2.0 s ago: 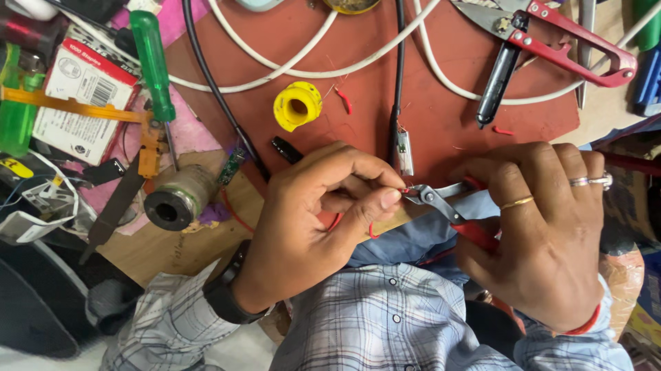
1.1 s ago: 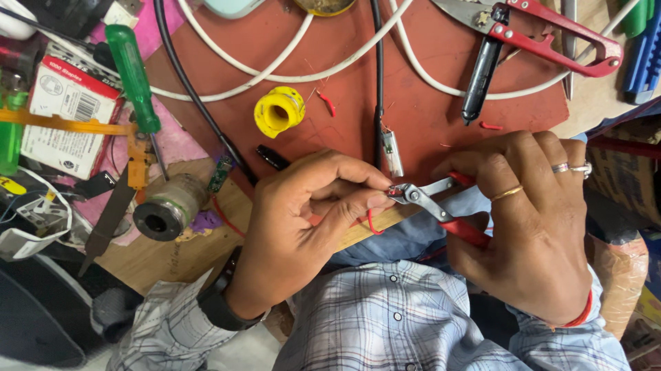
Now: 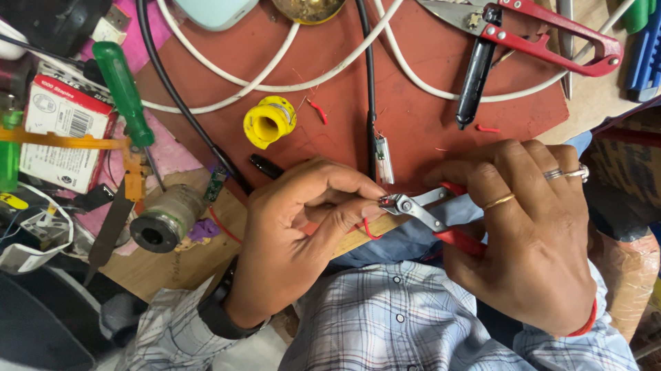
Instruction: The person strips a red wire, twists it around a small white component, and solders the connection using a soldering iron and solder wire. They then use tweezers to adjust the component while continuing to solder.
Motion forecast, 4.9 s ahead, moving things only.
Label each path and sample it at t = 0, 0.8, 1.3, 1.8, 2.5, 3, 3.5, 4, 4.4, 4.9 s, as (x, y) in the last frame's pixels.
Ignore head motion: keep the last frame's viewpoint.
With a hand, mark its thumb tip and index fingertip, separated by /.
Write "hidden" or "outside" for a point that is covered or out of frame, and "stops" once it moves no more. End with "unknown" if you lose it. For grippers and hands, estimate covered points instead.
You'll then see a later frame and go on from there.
red-handled wire stripper: (432, 213) (439, 207) (443, 194) (446, 189) (448, 190) (454, 182) (454, 181) (456, 177) (456, 175) (643, 36)
thin red wire: (367, 227) (385, 209) (394, 186) (400, 174) (403, 177) (420, 161) (425, 157) (430, 147) (431, 144) (430, 181)
left hand: (364, 204)/(371, 191) (379, 186)/(389, 173) (387, 164)/(396, 151) (392, 152)/(401, 138) (394, 155)/(403, 142) (413, 139)/(417, 128) (417, 135)/(421, 126) (424, 127)/(428, 118) (424, 125)/(429, 114) (424, 164)/(416, 129)
right hand: (457, 239)/(442, 170) (471, 228)/(462, 156) (481, 208)/(474, 138) (483, 198)/(473, 117) (489, 198)/(486, 120) (500, 188)/(500, 114) (501, 185)/(501, 115) (506, 183)/(506, 105) (504, 178)/(506, 105) (653, 45)/outside

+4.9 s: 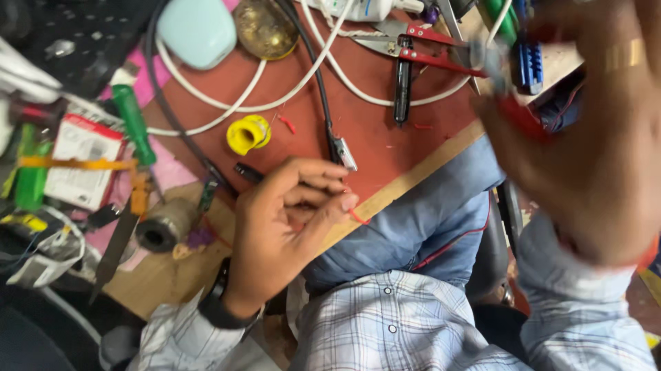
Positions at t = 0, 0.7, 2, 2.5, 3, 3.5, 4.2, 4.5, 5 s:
red-handled wire stripper: (508, 88) (491, 51) stops
thin red wire: (353, 213) (401, 268) (373, 214) (379, 205) (379, 202) (387, 202) (388, 218) (381, 220) (383, 218)
black neckband cable with small white component: (333, 138) (345, 151) (342, 152) (345, 156) (350, 151) (355, 149) (360, 148) (358, 149) (363, 149)
left hand: (347, 200)/(338, 173) (368, 174)/(344, 171) (336, 159)/(330, 147) (342, 158)/(335, 145) (361, 175)/(347, 148) (380, 214)/(363, 142) (375, 205)/(359, 142) (370, 202)/(360, 142) (372, 197)/(365, 137)
right hand: (472, 105)/(514, 48) (426, 260)/(452, 249) (373, 223)/(385, 217) (384, 214)/(385, 197) (383, 212)/(386, 194) (403, 202)/(413, 168) (393, 190)/(408, 176) (389, 195)/(398, 175) (399, 199)/(406, 180)

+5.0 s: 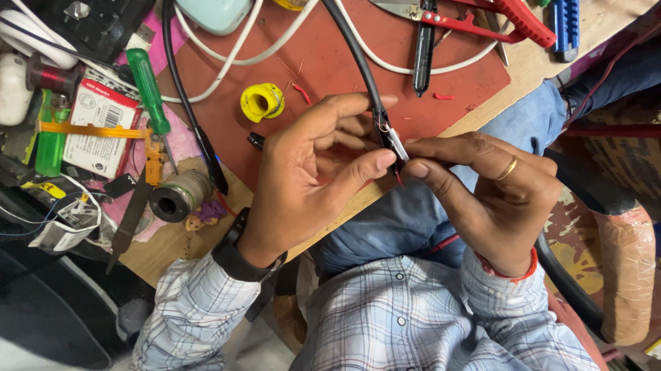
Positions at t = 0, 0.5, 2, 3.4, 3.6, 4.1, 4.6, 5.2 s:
left hand: (390, 158)/(385, 99) (386, 149)/(383, 98) (379, 129)/(393, 111) (383, 135)/(393, 117) (383, 134)/(396, 113) (390, 139)/(394, 112) (392, 133)/(396, 109) (393, 129)/(400, 109)
right hand: (417, 162)/(425, 143) (410, 166)/(421, 145) (400, 170)/(424, 157) (399, 172)/(417, 158) (404, 173)/(419, 159) (430, 161)/(429, 147) (418, 170)/(418, 155) (413, 170)/(420, 154)

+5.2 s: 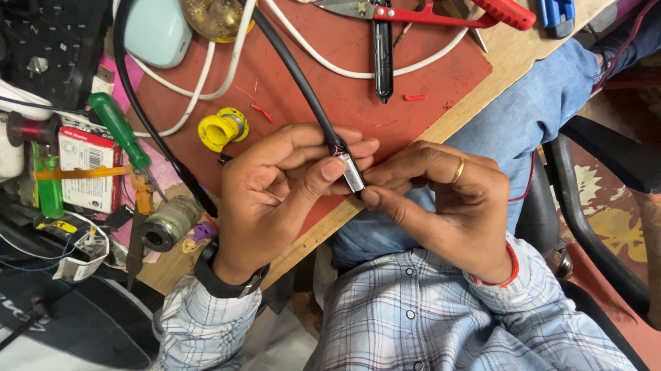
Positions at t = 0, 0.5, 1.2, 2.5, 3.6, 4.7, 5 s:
thin red wire: (364, 201) (363, 200) (358, 194) (362, 212) (367, 191) (357, 196) (332, 195)
black neckband cable with small white component: (339, 149) (339, 147) (335, 148) (343, 146) (344, 140) (344, 140) (345, 135)
left hand: (336, 160)/(349, 133) (343, 170)/(346, 127) (340, 163)/(347, 133) (343, 170)/(344, 130) (339, 163)/(342, 123) (341, 161)/(345, 121) (340, 157)/(345, 118)
right hand: (374, 194)/(377, 177) (371, 189)/(375, 173) (370, 181)/(374, 164) (368, 180)/(370, 149) (383, 168)/(383, 143) (365, 185)/(373, 170) (365, 180)/(375, 160)

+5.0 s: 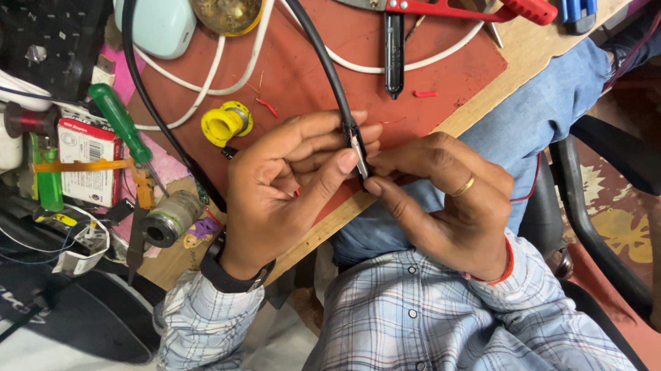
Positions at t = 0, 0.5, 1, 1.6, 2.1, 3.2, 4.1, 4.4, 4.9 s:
thin red wire: (338, 195) (295, 193) (294, 192) (293, 188) (368, 181) (370, 183) (369, 182) (371, 185) (294, 189)
black neckband cable with small white component: (352, 132) (350, 132) (348, 134) (345, 132) (339, 121) (345, 126) (348, 132) stops
left hand: (347, 156)/(353, 115) (346, 156)/(350, 118) (346, 155)/(350, 116) (342, 152)/(344, 113) (338, 141)/(342, 102) (347, 149)/(345, 107) (347, 152)/(353, 115) (346, 156)/(354, 116) (342, 159)/(346, 112)
right hand: (372, 179)/(384, 159) (373, 172)/(381, 149) (371, 178)/(377, 157) (373, 176)/(385, 159) (381, 194)/(410, 140) (381, 198)/(409, 144) (380, 191)/(412, 136) (377, 196)/(415, 154) (384, 185)/(399, 141)

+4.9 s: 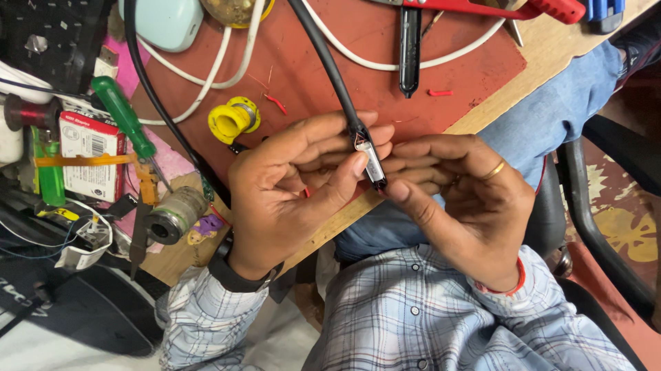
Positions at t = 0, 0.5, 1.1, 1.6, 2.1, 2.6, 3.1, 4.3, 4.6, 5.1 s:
thin red wire: (307, 192) (305, 196) (304, 195) (309, 193) (307, 195) (310, 197) (313, 202) (377, 197) stops
black neckband cable with small white component: (359, 137) (363, 144) (363, 146) (367, 146) (355, 144) (361, 148) (358, 154) (353, 145) (355, 143) (355, 140)
left hand: (358, 162)/(362, 114) (363, 171)/(363, 123) (367, 172)/(367, 123) (367, 169)/(371, 122) (360, 168)/(361, 121) (366, 173)/(367, 127) (369, 174)/(369, 136) (352, 168)/(356, 118) (354, 172)/(353, 126) (353, 168)/(351, 125)
right hand: (398, 188)/(414, 144) (390, 180)/(411, 148) (383, 180)/(392, 157) (385, 181)/(394, 163) (398, 190)/(413, 146) (388, 183)/(417, 147) (388, 182)/(422, 164) (389, 208)/(412, 170) (378, 201)/(396, 165) (395, 174)/(394, 162)

